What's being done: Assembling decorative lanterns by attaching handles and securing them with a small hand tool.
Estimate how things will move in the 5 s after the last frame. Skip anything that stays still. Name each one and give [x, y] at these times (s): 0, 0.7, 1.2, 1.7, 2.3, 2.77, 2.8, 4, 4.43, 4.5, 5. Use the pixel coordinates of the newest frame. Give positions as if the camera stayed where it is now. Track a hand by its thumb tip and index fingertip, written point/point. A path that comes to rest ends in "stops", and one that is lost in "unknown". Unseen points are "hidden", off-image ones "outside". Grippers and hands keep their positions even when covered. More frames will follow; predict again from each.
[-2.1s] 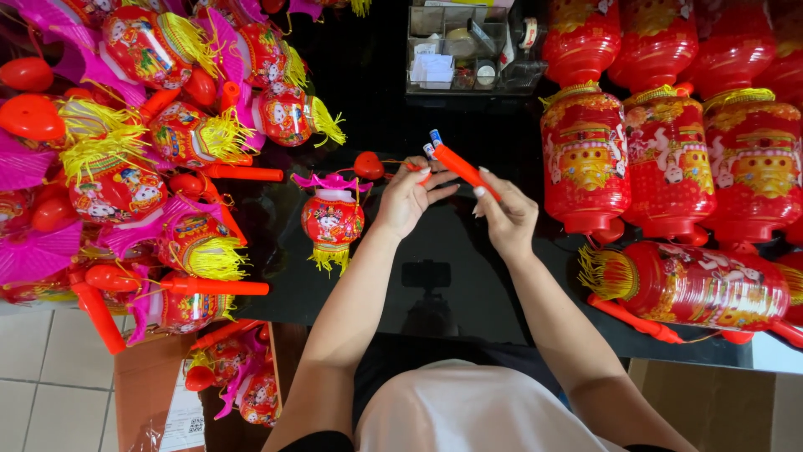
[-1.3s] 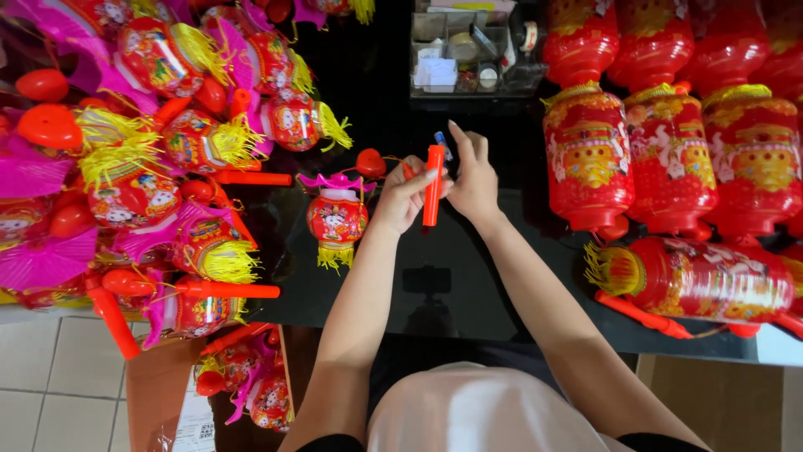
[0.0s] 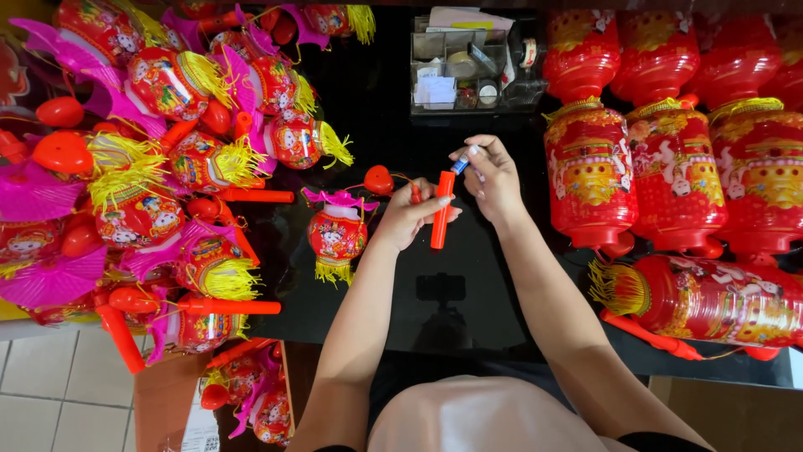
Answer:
blue and white battery: hidden hidden hidden [466, 162] [479, 150] [466, 157] [466, 157] [464, 160] [472, 166] stops
right hand: [470, 151]/[468, 142] [470, 152]/[470, 144] [459, 160]/[455, 164] [463, 170]/[460, 145] [481, 146]/[492, 135] [467, 154]/[481, 139] [467, 153]/[480, 139] [465, 153]/[463, 140] [459, 168]/[465, 161] [458, 170]/[462, 163] [486, 144]/[469, 157]

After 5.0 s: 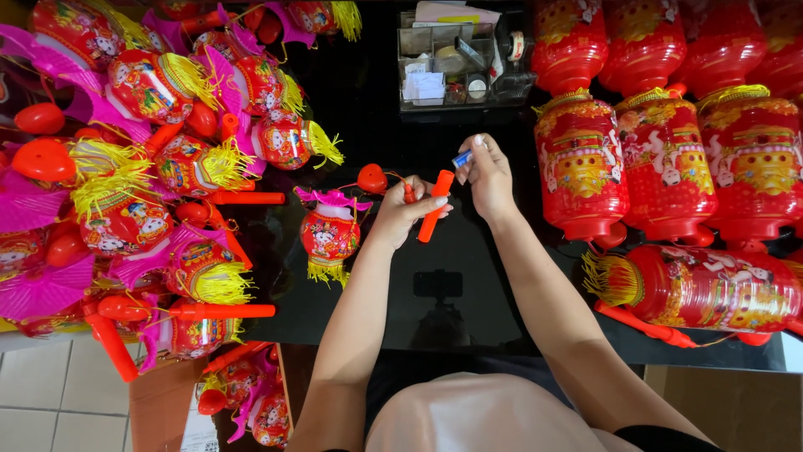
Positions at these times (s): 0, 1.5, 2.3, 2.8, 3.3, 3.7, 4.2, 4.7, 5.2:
red plastic handle tube: [435, 206] [433, 208] [419, 178] [446, 189] [447, 195] [449, 194] [446, 198] [445, 195] [438, 205]
blue and white battery: [464, 158] hidden [406, 151] hidden hidden hidden hidden hidden hidden
left hand: [446, 202]/[418, 201] [446, 201]/[419, 199] [422, 177]/[402, 187] [400, 162]/[404, 169] [414, 172]/[415, 164] [421, 172]/[415, 157] [423, 175]/[417, 158] [426, 180]/[419, 154] [419, 172]/[422, 168]
right hand: [475, 137]/[459, 151] [446, 157]/[436, 163] [418, 206]/[426, 182] [457, 205]/[453, 194] [449, 207]/[454, 193] [453, 205]/[454, 193] [445, 213]/[452, 193] [455, 204]/[451, 203] [441, 218]/[449, 201]

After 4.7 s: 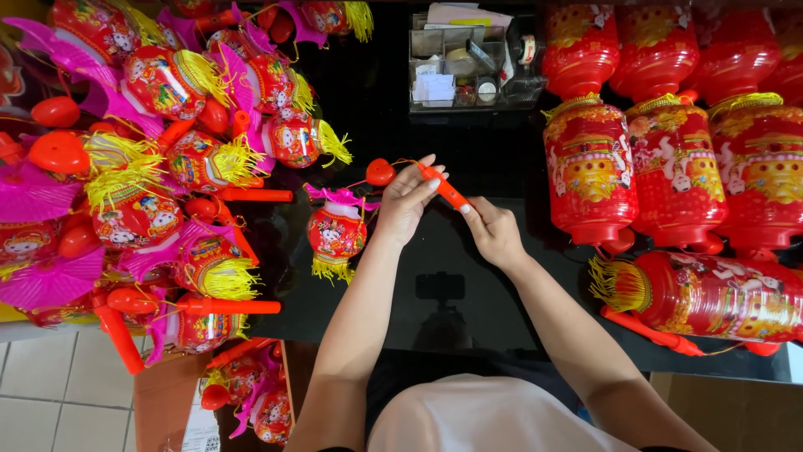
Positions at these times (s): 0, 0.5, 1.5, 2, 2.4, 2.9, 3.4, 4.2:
left hand: [438, 183]/[431, 157] [431, 174]/[433, 171] [445, 185]/[439, 166] [447, 189]/[444, 163] [450, 191]/[447, 166] [450, 192]/[448, 168] [453, 194]/[451, 171] [456, 198]/[453, 175]
right hand: [466, 208]/[461, 206] [452, 221]/[460, 204] [461, 210]/[465, 204] [461, 211]/[463, 202] [459, 213]/[465, 193] [460, 215]/[464, 201] [460, 213]/[466, 196] [463, 209]/[456, 210]

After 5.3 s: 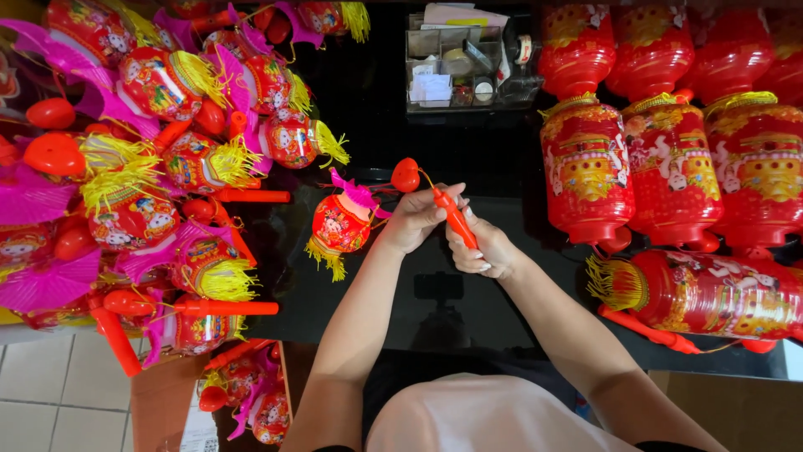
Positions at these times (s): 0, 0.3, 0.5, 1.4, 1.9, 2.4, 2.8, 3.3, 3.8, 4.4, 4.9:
small round red lantern with pink top and yellow tassel: [341, 222] [352, 218] [408, 188] [448, 199] [415, 223] [421, 217] [423, 222] [424, 231] [424, 230] [423, 206] [436, 187]
red plastic handle tube: [459, 223] [481, 199] [501, 188] [495, 190] [494, 190] [493, 200] [491, 212] [487, 224] [481, 228] [484, 213] [493, 188]
left hand: [448, 215]/[461, 188] [463, 222]/[472, 194] [450, 234]/[454, 216] [449, 203]/[428, 170] [394, 221]/[417, 201] [401, 235]/[428, 194] [401, 238]/[432, 196] [401, 251]/[434, 209] [405, 250]/[433, 213] [417, 233]/[424, 195] [444, 222]/[431, 174]
right hand: [471, 205]/[461, 241] [497, 187]/[478, 223] [522, 176]/[494, 207] [517, 175]/[489, 209] [512, 172]/[475, 183] [505, 177]/[482, 197] [493, 180]/[473, 199] [486, 194]/[466, 215] [482, 199]/[463, 213] [482, 197]/[470, 200] [479, 204]/[490, 184]

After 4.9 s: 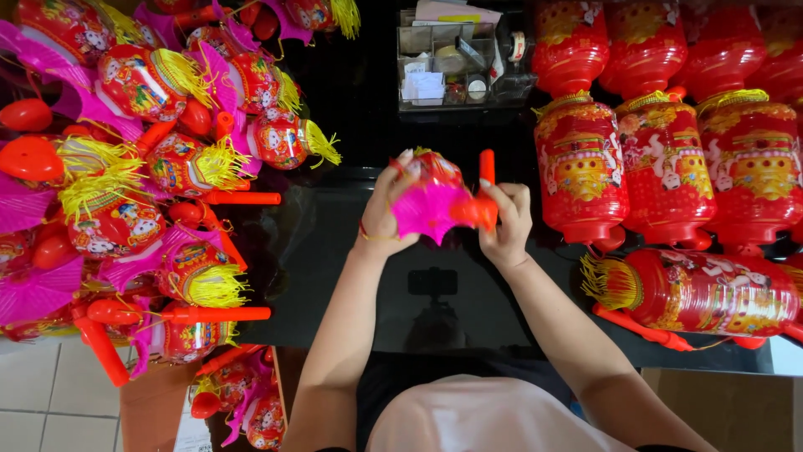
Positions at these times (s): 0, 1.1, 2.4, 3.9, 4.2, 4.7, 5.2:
small round red lantern with pink top and yellow tassel: [429, 188] [442, 209] [367, 235] stops
red plastic handle tube: [487, 188] [488, 202] [479, 205] [461, 194] stops
left hand: [437, 222]/[424, 174] [435, 264]/[428, 210] [432, 244]/[407, 212] [426, 172]/[431, 162] [425, 170]/[432, 162] stops
right hand: [473, 204]/[484, 184] [476, 228]/[494, 198] [479, 180]/[451, 177] [472, 202]/[480, 216] [469, 201]/[480, 201] [475, 196]/[480, 192] [467, 202]/[474, 191]

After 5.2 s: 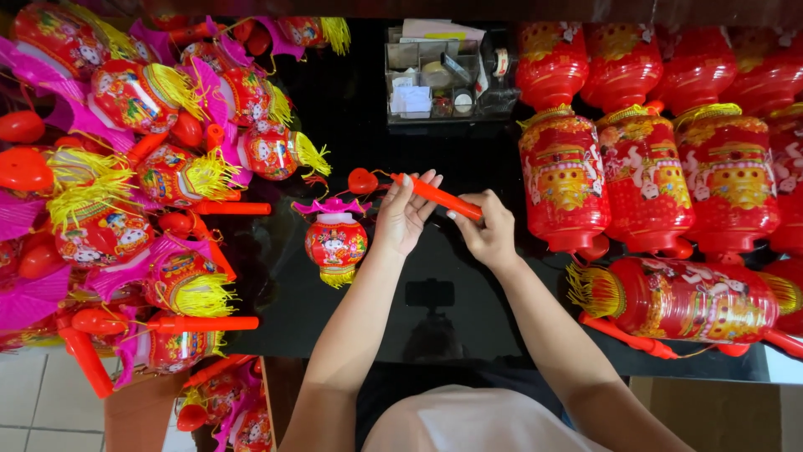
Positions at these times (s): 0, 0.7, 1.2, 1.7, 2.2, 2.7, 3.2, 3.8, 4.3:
small round red lantern with pink top and yellow tassel: [335, 241] [335, 241] [335, 241] [335, 241] [342, 222] stops
red plastic handle tube: [448, 201] [446, 203] [443, 205] [424, 239] [482, 202] [491, 214] [452, 216] [465, 190] [465, 204]
blue and white battery: hidden hidden hidden hidden [442, 234] [432, 220] hidden hidden hidden
blue and white battery: hidden hidden hidden [407, 194] [432, 241] [423, 212] [443, 220] [452, 194] [435, 193]
left hand: [409, 177]/[416, 173] [409, 177]/[414, 175] [402, 173]/[412, 175] [394, 172]/[413, 171] [451, 196]/[470, 210] [425, 180]/[442, 185] [437, 191]/[452, 187] [431, 188]/[437, 187] [434, 187]/[435, 184]
right hand: [454, 211]/[460, 201] [448, 214]/[456, 204] [448, 215]/[453, 209] [426, 251]/[420, 239] [502, 186]/[493, 182] [490, 199]/[485, 203] [436, 222]/[448, 201] [450, 202]/[458, 183] [461, 199]/[460, 191]

